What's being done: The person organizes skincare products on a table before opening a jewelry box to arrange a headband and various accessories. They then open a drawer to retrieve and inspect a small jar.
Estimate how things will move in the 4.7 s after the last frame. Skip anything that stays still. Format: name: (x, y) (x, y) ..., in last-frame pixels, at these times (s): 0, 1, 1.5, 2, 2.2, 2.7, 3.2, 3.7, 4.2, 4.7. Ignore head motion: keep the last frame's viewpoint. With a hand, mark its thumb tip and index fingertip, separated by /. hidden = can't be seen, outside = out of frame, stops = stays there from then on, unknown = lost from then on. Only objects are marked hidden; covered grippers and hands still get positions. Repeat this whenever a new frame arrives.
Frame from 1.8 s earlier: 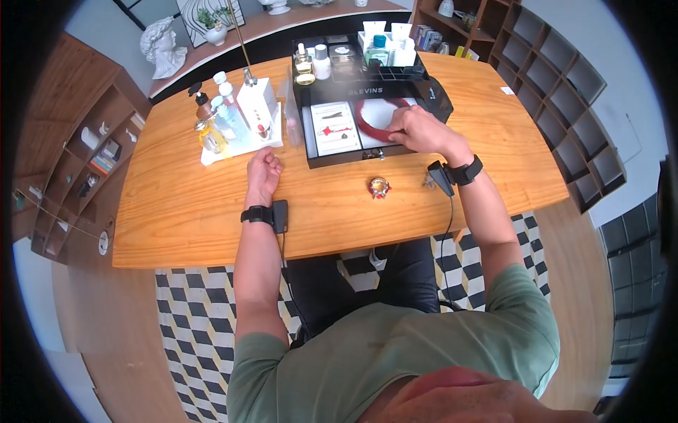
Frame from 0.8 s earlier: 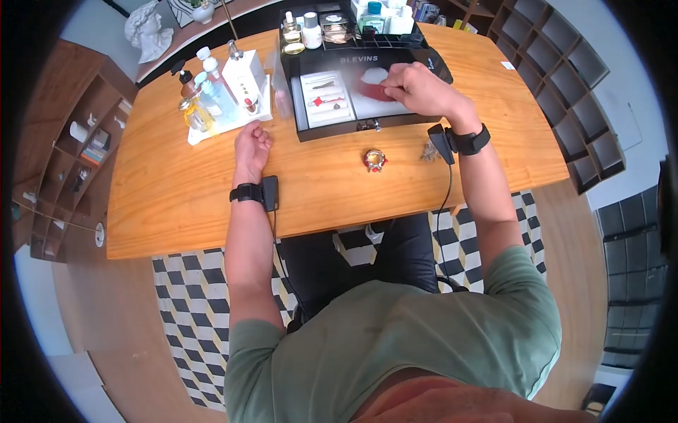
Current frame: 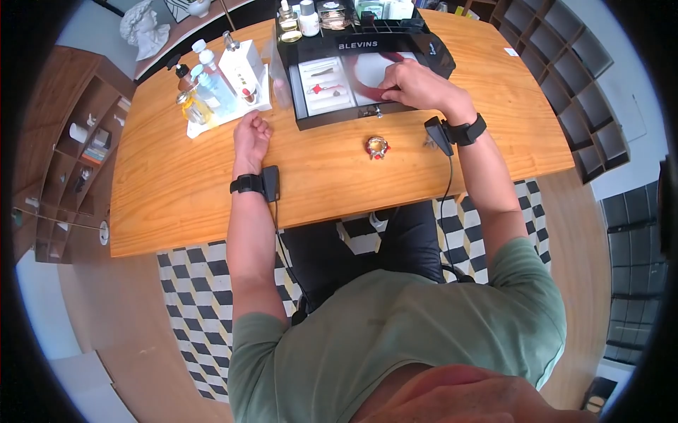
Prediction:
gold and red hair clip: (376, 147) (375, 149) (383, 154) (406, 89) (404, 32) (379, 50) (372, 67) stops
silver floral hairpin: (430, 140) (430, 140) (430, 140) (430, 140) (430, 140) (430, 140) (430, 140) (430, 140) (430, 140) (443, 133)
right hand: (390, 95)/(388, 90) (385, 154)/(383, 151) (396, 163)/(390, 159) (423, 102)/(424, 101) (423, 44)/(426, 43) (394, 54)/(392, 50) (388, 70)/(388, 70) (388, 72)/(382, 65) (459, 125)/(466, 120) (454, 137)/(452, 128)

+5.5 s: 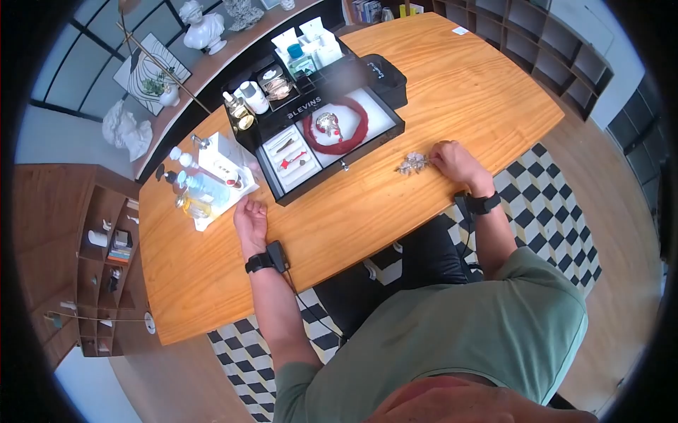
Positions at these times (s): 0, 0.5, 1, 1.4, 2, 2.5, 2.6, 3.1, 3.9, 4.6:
silver floral hairpin: (414, 163) (432, 149) (436, 100) (386, 87) (362, 89) (357, 101) (356, 101) (359, 106) (365, 109) (364, 108)
right hand: (435, 160)/(437, 158) (452, 143)/(454, 144) (458, 96)/(462, 99) (406, 87)/(407, 96) (387, 97)/(390, 109) (386, 104)/(388, 112) (387, 106)/(388, 111) (390, 108)/(392, 112) (389, 109)/(396, 112) (383, 110)/(389, 114)

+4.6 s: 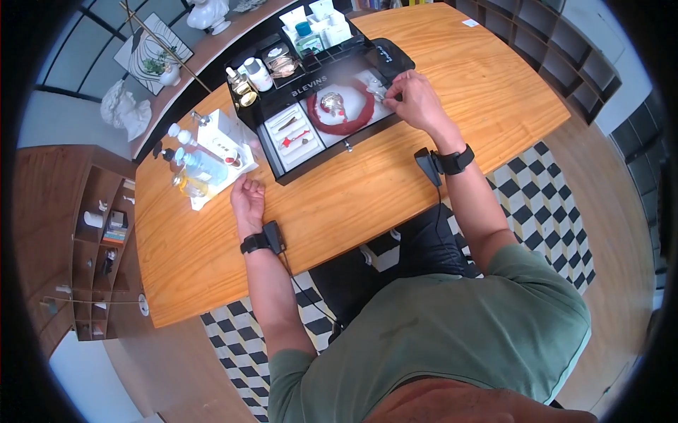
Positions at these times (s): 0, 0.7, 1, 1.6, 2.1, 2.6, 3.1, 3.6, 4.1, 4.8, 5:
right hand: (391, 93)/(396, 97) (382, 91)/(392, 90) (383, 88)/(391, 88) (384, 80)/(386, 81) (381, 84)/(383, 85) (355, 93)/(354, 88) (343, 104)/(342, 101) (343, 101)/(341, 100) (342, 104)/(341, 104) (385, 106)/(392, 95) (389, 103)/(395, 94)

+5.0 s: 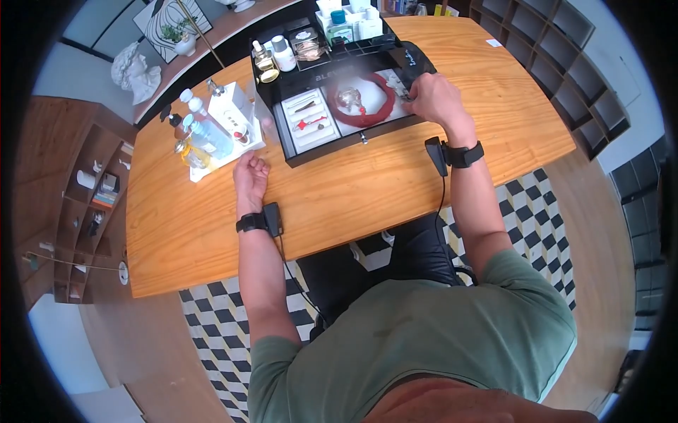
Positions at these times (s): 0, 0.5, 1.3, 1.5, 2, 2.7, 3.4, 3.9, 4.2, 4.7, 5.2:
right hand: (410, 104)/(417, 97) (417, 97)/(420, 97) (417, 90)/(417, 92) stops

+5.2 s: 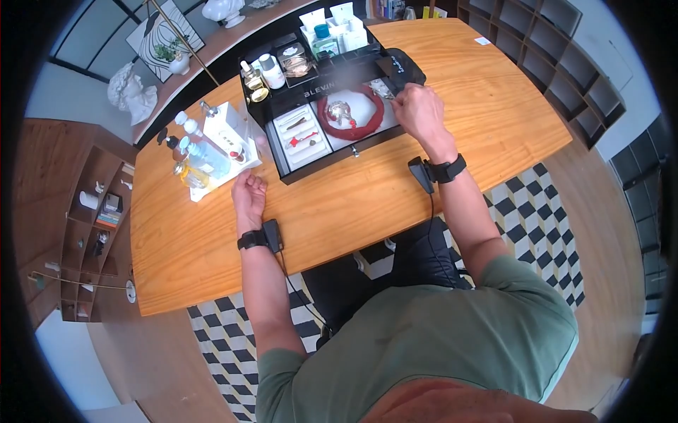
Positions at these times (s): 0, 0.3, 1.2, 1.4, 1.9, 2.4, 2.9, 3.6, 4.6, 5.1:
left hand: (247, 169)/(247, 174) (247, 169)/(247, 173) (247, 169)/(247, 173) (247, 168)/(247, 173) (248, 169)/(247, 173) (247, 169)/(246, 175) (252, 163)/(251, 164) (264, 154)/(262, 162) (282, 184)/(290, 175) (277, 170)/(284, 165)
right hand: (399, 100)/(403, 102) (399, 103)/(402, 103) (407, 100)/(407, 104) (408, 101)/(407, 103) (406, 89)/(415, 90) (427, 75)/(431, 88) (412, 88)/(420, 99) (412, 100)/(420, 106) (417, 124)/(405, 114) (410, 113)/(422, 109)

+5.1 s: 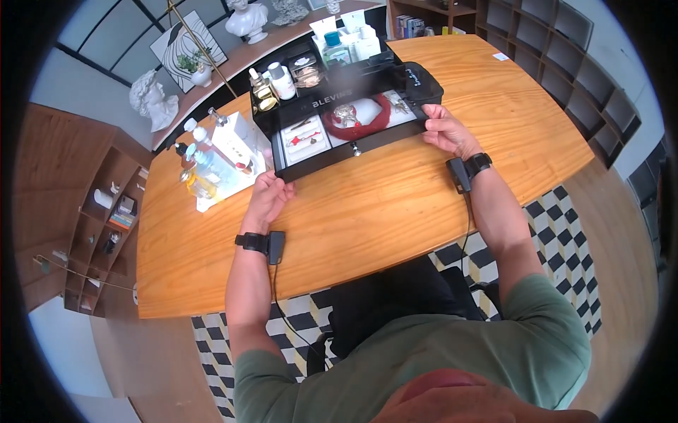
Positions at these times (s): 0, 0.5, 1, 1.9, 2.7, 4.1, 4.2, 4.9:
black jewelry box drawer: (349, 125) (342, 117) stops
left hand: (278, 180)/(288, 176) (276, 165)/(277, 171) (270, 164)/(278, 152) (274, 167)/(278, 147) stops
right hand: (424, 122)/(437, 118) (413, 108)/(428, 114) (415, 103)/(412, 101) (394, 100)/(404, 114) (399, 99)/(399, 110) stops

